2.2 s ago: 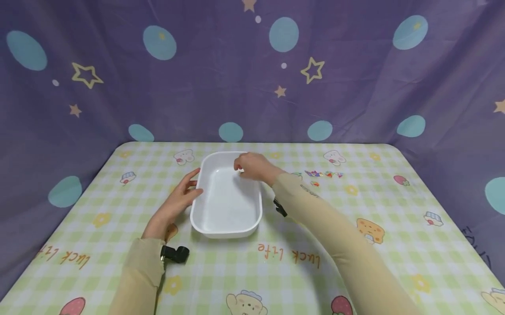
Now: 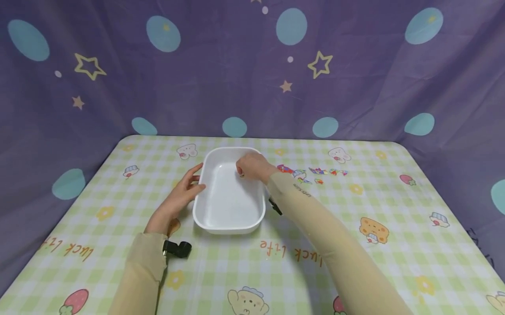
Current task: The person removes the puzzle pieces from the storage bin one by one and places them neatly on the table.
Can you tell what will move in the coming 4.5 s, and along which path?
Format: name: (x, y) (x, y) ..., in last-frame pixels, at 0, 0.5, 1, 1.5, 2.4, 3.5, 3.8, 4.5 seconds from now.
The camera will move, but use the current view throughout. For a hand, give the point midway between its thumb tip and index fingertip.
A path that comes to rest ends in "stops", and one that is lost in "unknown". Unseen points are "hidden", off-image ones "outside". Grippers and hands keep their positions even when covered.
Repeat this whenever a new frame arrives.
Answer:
small red-orange puzzle piece: (241, 174) (240, 170) (245, 167) (258, 164) (294, 165) (330, 177) stops
right hand: (237, 174) (234, 175) (236, 172) (247, 168) (284, 169) (322, 179) (323, 181) (305, 170)

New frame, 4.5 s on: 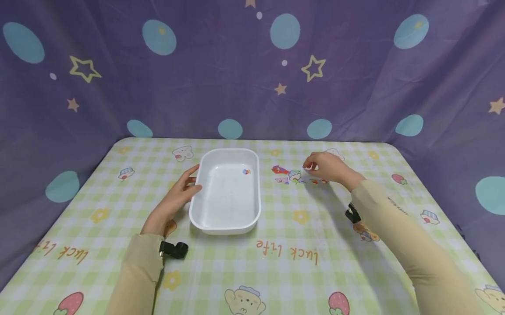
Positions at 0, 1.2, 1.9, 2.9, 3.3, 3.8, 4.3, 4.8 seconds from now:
small blue and pink puzzle piece: (246, 171) (246, 171) hidden hidden hidden (242, 172) (246, 168) (258, 162)
right hand: (300, 170) (237, 166) (238, 170) (238, 174) (240, 176) (237, 174) (238, 169) (247, 162)

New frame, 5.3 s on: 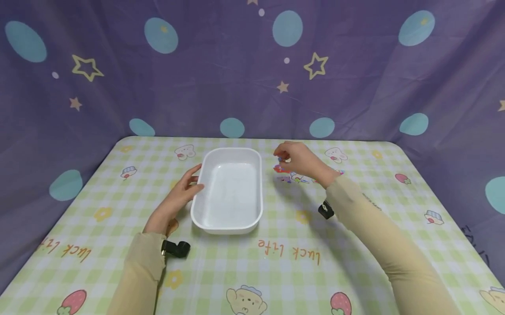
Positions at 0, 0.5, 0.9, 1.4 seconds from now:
small blue and pink puzzle piece: (281, 159) (308, 162) (326, 168) (335, 176)
right hand: (271, 160) (294, 164) (313, 168) (327, 176)

